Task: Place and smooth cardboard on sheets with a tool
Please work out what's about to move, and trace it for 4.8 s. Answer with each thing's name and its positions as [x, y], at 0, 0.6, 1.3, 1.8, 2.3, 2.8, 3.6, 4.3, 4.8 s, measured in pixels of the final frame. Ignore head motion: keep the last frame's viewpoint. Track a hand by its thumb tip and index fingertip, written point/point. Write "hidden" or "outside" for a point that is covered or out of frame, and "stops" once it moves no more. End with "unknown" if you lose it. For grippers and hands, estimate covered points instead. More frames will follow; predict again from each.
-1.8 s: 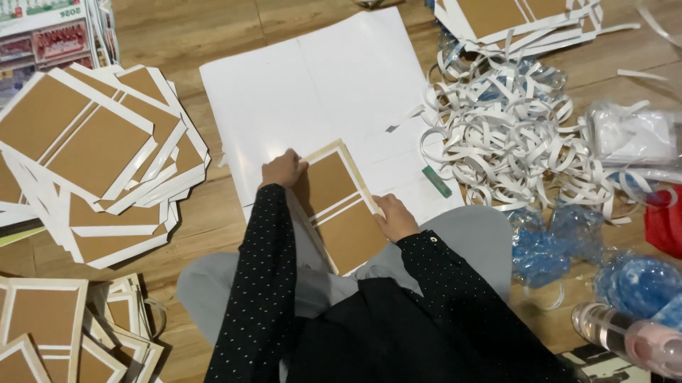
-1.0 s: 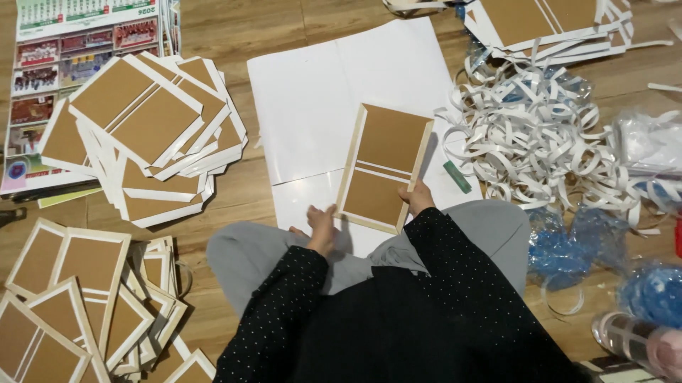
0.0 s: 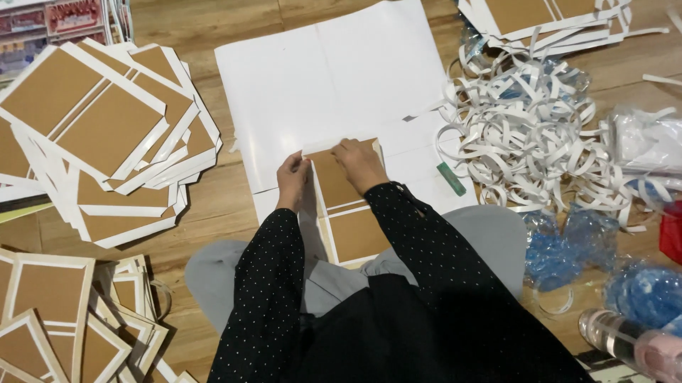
brown cardboard cover with paper border: [350, 204] [352, 198] [363, 212] [362, 211] [347, 191] [358, 207] [346, 187] [322, 166] [319, 162]
small green smoothing tool: [451, 179] [451, 179] [451, 179] [451, 179] [451, 179] [451, 179] [414, 182] [383, 185] [366, 128]
white tape backing strip: hidden [323, 145] [454, 118] hidden hidden hidden hidden hidden hidden
left hand: [310, 160]/[304, 152] [314, 164]/[312, 158] [331, 167]/[329, 155] [320, 172]/[329, 159] [329, 167]/[330, 150] [315, 188]/[308, 172] [353, 174]/[347, 144] [359, 197]/[349, 164] [356, 195]/[348, 161]
right hand: [336, 157]/[335, 155] [319, 155]/[318, 158] [478, 116]/[464, 116] [359, 172]/[350, 151] [356, 161]/[346, 146] [373, 157]/[366, 146] [428, 173]/[429, 163] [390, 192]/[388, 187] [372, 137]/[374, 130]

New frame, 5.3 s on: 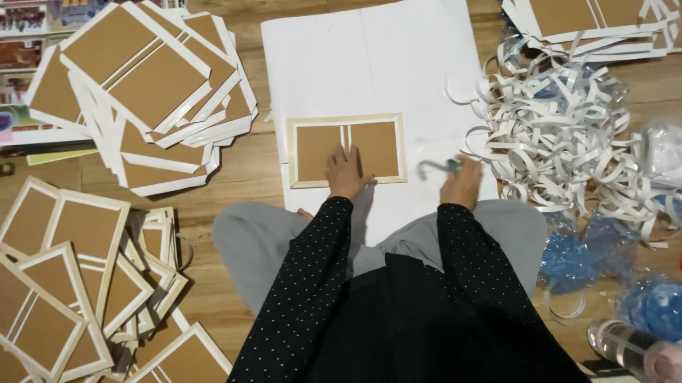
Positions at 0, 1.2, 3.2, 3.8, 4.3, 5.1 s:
brown cardboard cover with paper border: [346, 150] [62, 257] [62, 333] stops
brown cardboard cover with white flaps: [133, 67] [133, 67] [290, 53] [397, 159] [406, 156] [401, 170]
small green smoothing tool: [453, 167] [533, 228] stops
left hand: [370, 177]/[353, 146] [73, 334]/[17, 371] [205, 59]/[212, 42] [364, 193]/[348, 171] [364, 218]/[358, 176] [347, 212]/[353, 175]
right hand: [451, 175]/[457, 159] [414, 195]/[409, 188] unknown

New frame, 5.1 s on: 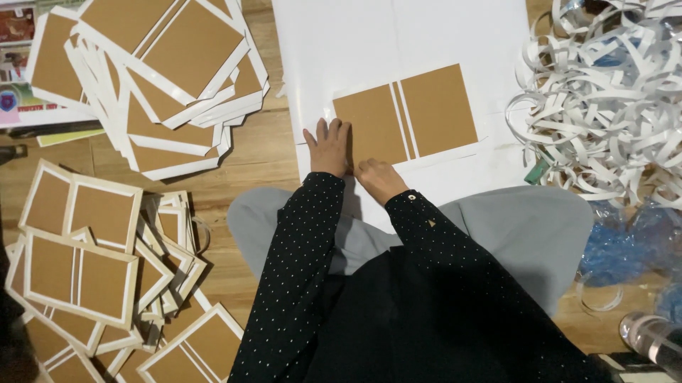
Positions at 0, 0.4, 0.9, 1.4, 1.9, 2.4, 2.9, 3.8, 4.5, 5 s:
brown cardboard cover with white flaps: [403, 120] [402, 118] [403, 122] [406, 118] [404, 120] [404, 116] [405, 118] [401, 120] [401, 161] [403, 161]
left hand: [343, 164]/[349, 124] [343, 164]/[348, 123] [340, 161]/[347, 125] [345, 165]/[348, 124] [348, 169]/[348, 124] [349, 169]/[349, 125] [353, 171]/[348, 120] [364, 181]/[353, 120] [380, 140]/[383, 108] [377, 132]/[391, 112]
right hand: [366, 174]/[366, 178] [366, 172]/[365, 175] [360, 174]/[360, 176] [364, 172]/[364, 175] [364, 175]/[367, 174] [387, 169]/[388, 166] [581, 157]/[574, 152] [424, 148]/[440, 136] [419, 127]/[414, 107] [432, 128]/[423, 115]

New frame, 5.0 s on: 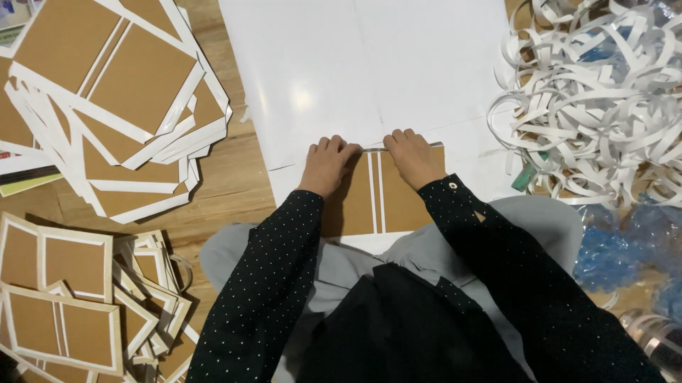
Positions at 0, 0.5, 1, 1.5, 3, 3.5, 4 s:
brown cardboard cover with white flaps: [376, 193] [378, 198] [371, 201] [372, 210] [381, 208] [350, 150] [347, 136]
small green smoothing tool: [524, 178] [524, 178] [524, 178] [524, 178] [524, 178] [524, 178] [516, 166]
left hand: [345, 170]/[357, 149] [348, 180]/[364, 161] [321, 184]/[320, 162] [318, 196]/[309, 173] [353, 208]/[307, 179] [387, 189]/[356, 154] [369, 196]/[361, 167]
right hand: [402, 161]/[391, 148] [392, 170]/[383, 161] [410, 170]/[405, 156] [437, 181]/[438, 164] [427, 163]/[439, 156] [473, 170]/[475, 169] [517, 178]/[533, 162]

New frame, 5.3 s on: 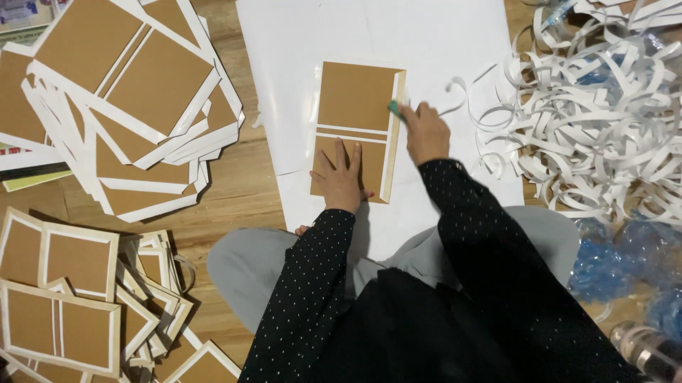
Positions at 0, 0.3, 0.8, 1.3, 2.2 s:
brown cardboard cover with white flaps: [354, 133] [352, 136] [349, 213] [341, 229] [382, 185]
small green smoothing tool: [396, 110] [381, 208] [497, 171] [512, 180] [494, 184]
left hand: [369, 195]/[358, 146] [367, 198]/[355, 149] [370, 209]/[395, 184] [358, 221]/[370, 193] [297, 170]/[294, 172]
right hand: [412, 123]/[401, 113] [405, 213]/[390, 205] [487, 185]/[512, 172] [488, 193]/[496, 182] [439, 204]/[449, 189]

